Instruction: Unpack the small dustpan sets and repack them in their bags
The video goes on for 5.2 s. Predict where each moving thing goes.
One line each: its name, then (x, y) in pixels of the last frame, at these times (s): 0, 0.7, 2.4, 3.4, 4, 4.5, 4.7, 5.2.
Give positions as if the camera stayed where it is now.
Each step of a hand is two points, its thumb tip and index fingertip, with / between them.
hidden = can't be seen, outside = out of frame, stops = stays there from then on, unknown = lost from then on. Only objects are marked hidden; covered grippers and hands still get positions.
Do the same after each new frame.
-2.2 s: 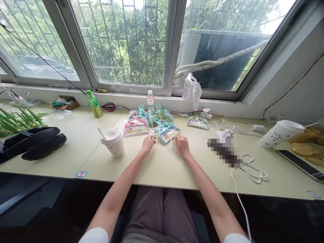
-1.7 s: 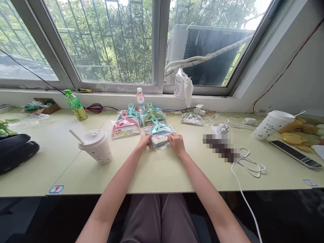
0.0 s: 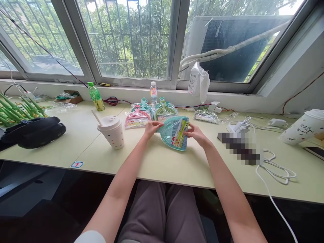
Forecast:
teal dustpan: (174, 132) (187, 122) (175, 128) (171, 129) (172, 139) (178, 144) (179, 140) (181, 145)
small teal brush: (176, 132) (188, 123) (176, 129) (198, 130) (201, 141) (195, 137) (194, 134) (184, 145)
clear plastic bag: (171, 130) hidden (140, 110) stops
colorful label card: (180, 134) (192, 124) (223, 133) stops
right hand: (181, 132)/(181, 125) (192, 126)/(196, 123) (189, 124)/(185, 127) (197, 123)/(197, 126) (197, 135)/(200, 135) (195, 129)/(198, 129) (193, 126)/(196, 127) (178, 135)/(180, 137)

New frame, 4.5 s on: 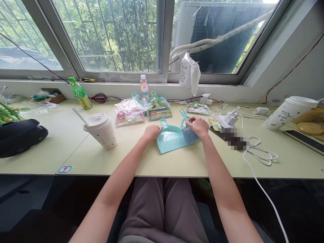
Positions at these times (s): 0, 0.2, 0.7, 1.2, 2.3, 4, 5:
teal dustpan: (171, 138) (172, 134) (175, 139) (175, 138) (177, 137) (161, 117) (161, 121)
small teal brush: (188, 130) (187, 127) (178, 138) (177, 139) (179, 138) (162, 119) (161, 122)
colorful label card: (215, 125) (215, 125) (215, 125) (215, 125) (215, 125) (190, 120) (173, 124)
left hand: (160, 127)/(157, 134) (162, 128)/(159, 134) (164, 132)/(163, 130) (160, 125)/(164, 125) (161, 125)/(165, 123) (157, 118)/(157, 117) (158, 120)/(158, 119)
right hand: (188, 122)/(190, 122) (186, 120)/(188, 120) (171, 130)/(173, 131) (169, 130)/(171, 129) (170, 128)/(171, 128) (194, 127)/(189, 123) (180, 119)/(179, 117)

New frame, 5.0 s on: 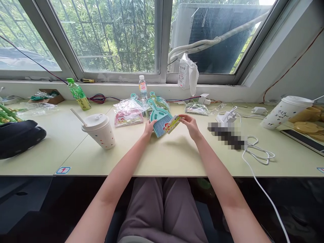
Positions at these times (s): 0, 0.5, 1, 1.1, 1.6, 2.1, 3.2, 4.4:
teal dustpan: (160, 121) (165, 120) (166, 120) (165, 119) (164, 118) (167, 119) stops
small teal brush: (160, 122) (166, 121) stops
left hand: (157, 120)/(157, 119) (166, 126)/(164, 121) (164, 125)/(163, 119) (164, 126)/(163, 119) (162, 125)/(160, 119) (166, 128)/(165, 121) (165, 125)/(165, 120) (164, 124)/(164, 121)
right hand: (179, 119)/(178, 117) (175, 122)/(173, 120) (176, 124)/(174, 119) (176, 124)/(174, 118) (177, 119)/(177, 122) (178, 118)/(180, 123) (172, 123)/(173, 121) (172, 124)/(173, 121)

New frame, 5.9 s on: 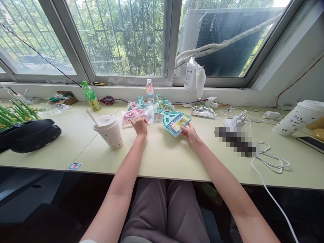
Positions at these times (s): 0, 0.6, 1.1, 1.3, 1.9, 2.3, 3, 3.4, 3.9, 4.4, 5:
teal dustpan: (175, 122) (176, 123) (172, 124) (173, 123) (172, 124) (174, 119) (178, 117) (180, 116) (178, 115) stops
small teal brush: (176, 122) (176, 123) (172, 124) (174, 123) (173, 124) (175, 119) (179, 117) (180, 116) (179, 116) stops
clear plastic bag: (141, 113) (151, 119) (145, 110) (155, 107) (162, 112) (168, 110) (175, 111) (178, 112) (177, 113) stops
left hand: (144, 123)/(149, 124) (152, 124)/(154, 123) (148, 117)/(148, 116) (157, 119)/(158, 117) (163, 122)/(166, 121) (156, 114)/(158, 112) (165, 117)/(167, 116) (171, 120)/(173, 119) (176, 127)/(172, 122) (177, 128)/(176, 125) (175, 125)/(174, 124)
right hand: (180, 127)/(183, 124) (181, 127)/(183, 124) (178, 127)/(181, 123) (179, 127)/(182, 122) (176, 128)/(180, 123) (179, 125)/(183, 120) (181, 124)/(188, 120) (182, 123)/(195, 114) stops

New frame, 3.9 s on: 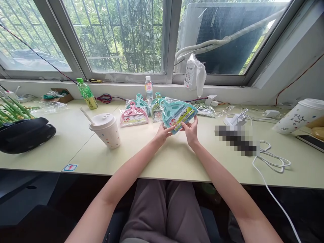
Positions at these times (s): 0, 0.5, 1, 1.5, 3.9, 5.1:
right hand: (181, 122)/(193, 113) (179, 123)/(194, 115) (179, 122)/(194, 114) (182, 121)/(201, 116) (178, 124)/(191, 113) (180, 123)/(191, 112)

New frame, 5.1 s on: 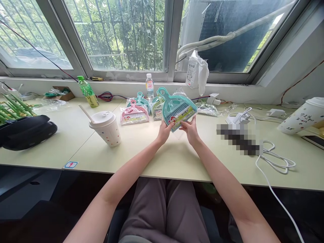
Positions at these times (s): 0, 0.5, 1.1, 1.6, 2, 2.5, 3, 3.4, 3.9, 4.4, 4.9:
teal dustpan: (178, 111) (177, 111) (171, 113) (169, 119) (174, 118) (180, 117) (172, 112) (174, 113) (204, 109) stops
small teal brush: (178, 111) (178, 112) (171, 113) (170, 119) (175, 119) (180, 117) (172, 113) (174, 114) (204, 109) stops
clear plastic bag: (178, 110) (178, 111) (171, 113) (170, 119) (175, 119) (180, 117) (172, 112) (174, 113) (204, 109) stops
colorful label card: (182, 117) (181, 117) (174, 118) (172, 123) (175, 125) (179, 124) (174, 119) (176, 119) (204, 113) stops
left hand: (174, 122)/(170, 118) (174, 122)/(169, 118) (167, 122)/(163, 116) (163, 124)/(164, 122) (170, 127)/(170, 125) (174, 127)/(170, 120) (167, 123)/(163, 117) (167, 123)/(165, 118) (170, 120)/(171, 121) (172, 123)/(173, 123) (172, 125)/(174, 125)
right hand: (181, 121)/(192, 111) (180, 121)/(196, 115) (181, 123)/(184, 112) (185, 119)/(183, 120) (186, 120)/(187, 118) (188, 121)/(189, 118) (183, 120)/(184, 117) (180, 121)/(181, 122) (208, 115)/(208, 114) (214, 113)/(212, 119) (262, 145)/(257, 142)

